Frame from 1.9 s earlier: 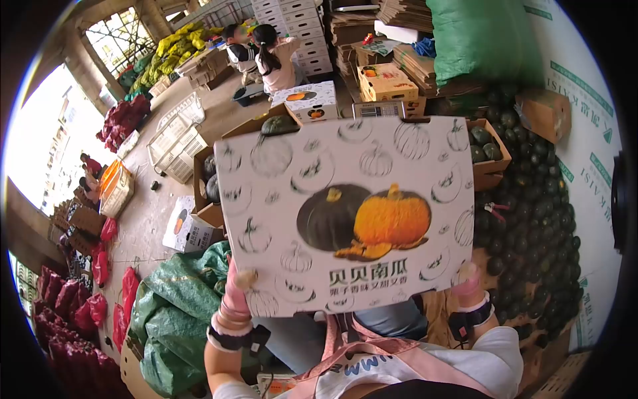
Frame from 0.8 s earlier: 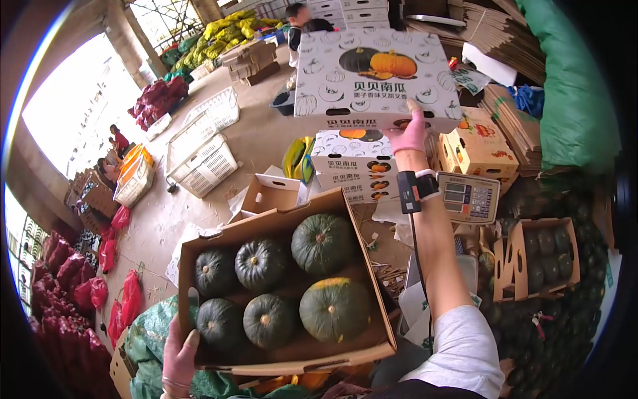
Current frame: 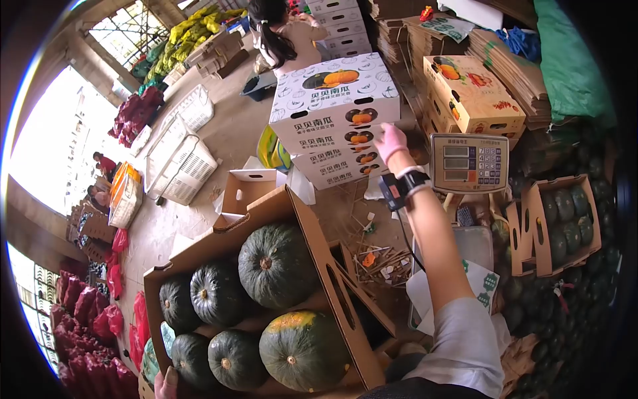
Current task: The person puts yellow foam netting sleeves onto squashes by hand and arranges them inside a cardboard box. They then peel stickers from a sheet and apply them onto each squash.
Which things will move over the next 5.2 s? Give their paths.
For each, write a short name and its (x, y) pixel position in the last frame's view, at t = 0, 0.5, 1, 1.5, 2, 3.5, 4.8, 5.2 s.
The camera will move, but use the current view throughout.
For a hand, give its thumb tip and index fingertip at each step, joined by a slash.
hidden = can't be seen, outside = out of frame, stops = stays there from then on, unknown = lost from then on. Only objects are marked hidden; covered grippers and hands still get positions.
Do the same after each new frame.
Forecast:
brown cardboard tray of squashes: (259, 304) (252, 294) (257, 311) outside (382, 394) outside stops
dark green squash: (180, 303) (178, 282) (184, 293) (189, 392) outside outside stops
dark green squash: (218, 293) (224, 263) (234, 258) (247, 370) (391, 380) outside stops
dark green squash: (276, 264) (281, 235) (258, 296) outside (422, 393) outside stops
green squash with yellow patch: (304, 350) (320, 310) (289, 358) outside outside outside stops
left hand: (172, 378)/(165, 358) (146, 361)/(132, 337) (175, 351)/(178, 339) outside outside outside outside outside
right hand: (381, 121)/(379, 122) (366, 167)/(355, 168) (397, 334)/(383, 314) outside outside outside outside outside

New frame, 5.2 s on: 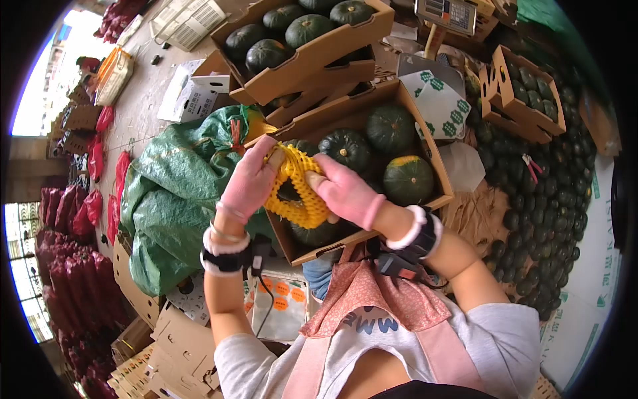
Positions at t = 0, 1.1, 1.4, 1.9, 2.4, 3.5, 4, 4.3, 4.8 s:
dark green squash: (293, 160) (341, 159) (350, 161) (279, 166) (283, 163) (288, 168) stops
dark green squash: (344, 152) (344, 152) (344, 152) (344, 152) (344, 152) (357, 123) (337, 141) stops
yellow foam net sleeve: (297, 187) (341, 159) (348, 160) (266, 170) (272, 162) (288, 170) stops
yellow foam net sleeve: hidden hidden hidden hidden hidden (242, 176) (291, 200) (323, 215) (343, 228)
left hand: (284, 155)/(283, 149) (302, 137)/(301, 138) (314, 151)/(326, 152) (244, 162)/(245, 156) (261, 187)/(244, 176) (231, 189)/(229, 190) (302, 237)/(280, 220) (328, 266)/(318, 226) (360, 270)/(338, 240)
right hand: (309, 172)/(305, 165) (367, 115)/(376, 107) (367, 154)/(373, 127) (285, 195)/(271, 136) (289, 190)/(275, 145) (389, 96)/(327, 108) (310, 273)/(303, 216) (332, 262)/(336, 225) (348, 267)/(352, 250)

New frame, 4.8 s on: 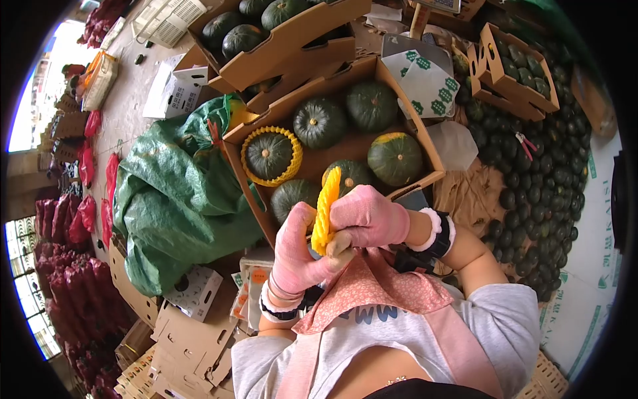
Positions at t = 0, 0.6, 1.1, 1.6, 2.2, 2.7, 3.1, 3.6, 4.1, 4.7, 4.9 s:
dark green squash: (319, 123) (319, 123) (319, 123) (319, 123) (319, 123) (349, 181) (348, 179) (350, 176) (362, 150) (316, 119) (314, 120)
yellow foam net sleeve: (325, 210) (419, 226) (404, 247) (331, 165) (353, 196) (347, 179) (344, 178) (349, 177) (358, 147) (306, 122) (304, 123)
left hand: (347, 255)/(322, 224) (383, 250)/(388, 241) (386, 267)/(383, 250) (309, 163)/(313, 161) (321, 180)/(317, 167) (306, 163)/(305, 160) (347, 197)/(326, 154) (359, 213)/(323, 153) (380, 259)/(350, 153) (288, 173)/(286, 135) (290, 178)/(291, 144)
right hand: (333, 252)/(336, 233) (423, 206)/(428, 215) (390, 233)/(397, 228) (359, 131)/(347, 140) (380, 173)/(377, 163) (359, 139)/(363, 140) (376, 159)/(373, 146) (386, 166)/(363, 143) (345, 220)/(370, 93) (318, 148)/(299, 94) (316, 149)/(297, 96)

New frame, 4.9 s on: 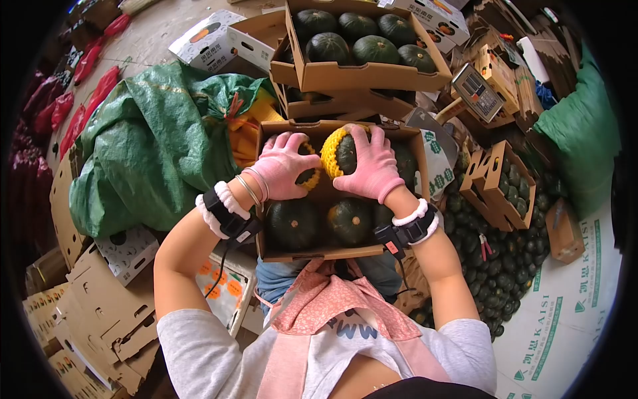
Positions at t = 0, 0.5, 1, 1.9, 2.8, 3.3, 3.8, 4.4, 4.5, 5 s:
dark green squash: (347, 154) (341, 158) (360, 164) (360, 164) (360, 164) (360, 164) (360, 164) (360, 164) (360, 164) hidden
dark green squash: (405, 163) (405, 163) (395, 163) (336, 149) (336, 149) (336, 149) (336, 149) (336, 149) (336, 149) (367, 163)
yellow foam net sleeve: (304, 168) (305, 165) (291, 161) stops
yellow foam net sleeve: (337, 152) (332, 156) (362, 168) stops
yellow foam net sleeve: hidden hidden hidden (241, 144) (343, 204) (363, 244) (353, 261) (333, 149) (336, 146) (365, 157)
left hand: (301, 193)/(318, 163) (304, 188)/(319, 172) (241, 159)/(246, 150) (234, 152)/(232, 149) (356, 236)/(339, 242) (348, 251)/(357, 231) (339, 287)/(346, 272) (309, 139)/(302, 141) (314, 132)/(312, 132) (348, 130)/(344, 132)
right hand: (340, 180)/(351, 127) (333, 186)/(334, 135) (392, 189)/(390, 140) (340, 196)/(351, 200) (363, 208)/(378, 190) (379, 259)/(369, 244) (366, 243)/(363, 238) (360, 129)/(361, 126) (360, 130)/(361, 130) (396, 138)/(396, 140)

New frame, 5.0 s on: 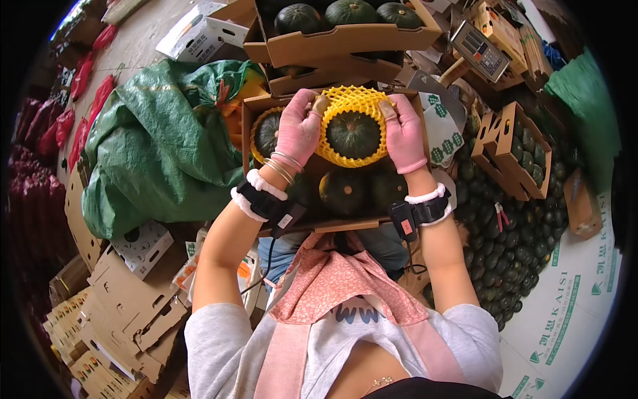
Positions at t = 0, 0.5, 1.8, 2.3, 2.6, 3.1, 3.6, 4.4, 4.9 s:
dark green squash: (353, 133) (367, 131) (396, 118) (388, 120) (388, 119) (392, 124) stops
green squash with yellow patch: (391, 188) (391, 188) (391, 188) (391, 188) (391, 188) (387, 183) (338, 105) (344, 110) (344, 110)
yellow foam net sleeve: (353, 126) (366, 130) (388, 114) (378, 121) (383, 122) (391, 127) stops
left hand: (326, 100)/(324, 102) (333, 103)/(329, 108) (355, 154)/(356, 104) (324, 102)/(324, 64) (236, 127)/(232, 112) (244, 154)/(244, 146) (246, 146)/(240, 142) (242, 151)/(240, 146) (246, 137)/(242, 139)
right hand: (381, 103)/(382, 104) (405, 102)/(410, 106) (376, 138)/(399, 92) (371, 147)/(379, 95) (383, 134)/(398, 82) (378, 205)/(390, 157) (346, 131)/(328, 82) (356, 173)/(363, 154) (356, 182)/(362, 169)

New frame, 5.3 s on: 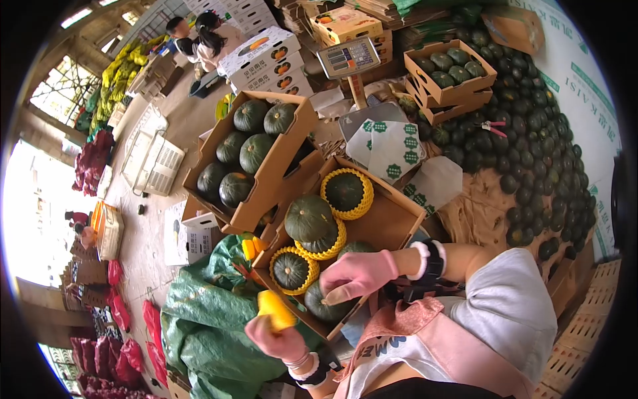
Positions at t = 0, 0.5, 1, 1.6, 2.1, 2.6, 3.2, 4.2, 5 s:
green squash with yellow patch: (309, 218) (309, 218) (309, 218) (309, 218) (309, 218) (309, 218) (309, 218) (309, 218) (320, 236)
yellow foam net sleeve: (275, 310) (348, 279) (346, 286) (356, 279) (380, 285) (378, 277) (378, 291) (311, 223) (316, 237)
left hand: (276, 312)/(266, 314) (358, 301)/(342, 280) (341, 293)/(325, 285) (336, 300)/(337, 285) (375, 299)/(364, 291) (376, 289)/(370, 287) (385, 318)/(374, 310) (288, 228)/(284, 227) (288, 241)/(272, 239)
right hand: (330, 303)/(335, 296) (357, 302)/(359, 285) (366, 274)/(351, 268) (377, 282)/(361, 273) (382, 270)/(373, 279) (362, 274)/(361, 263) (364, 273)/(366, 270) (316, 196)/(317, 194) (319, 209)/(308, 203)

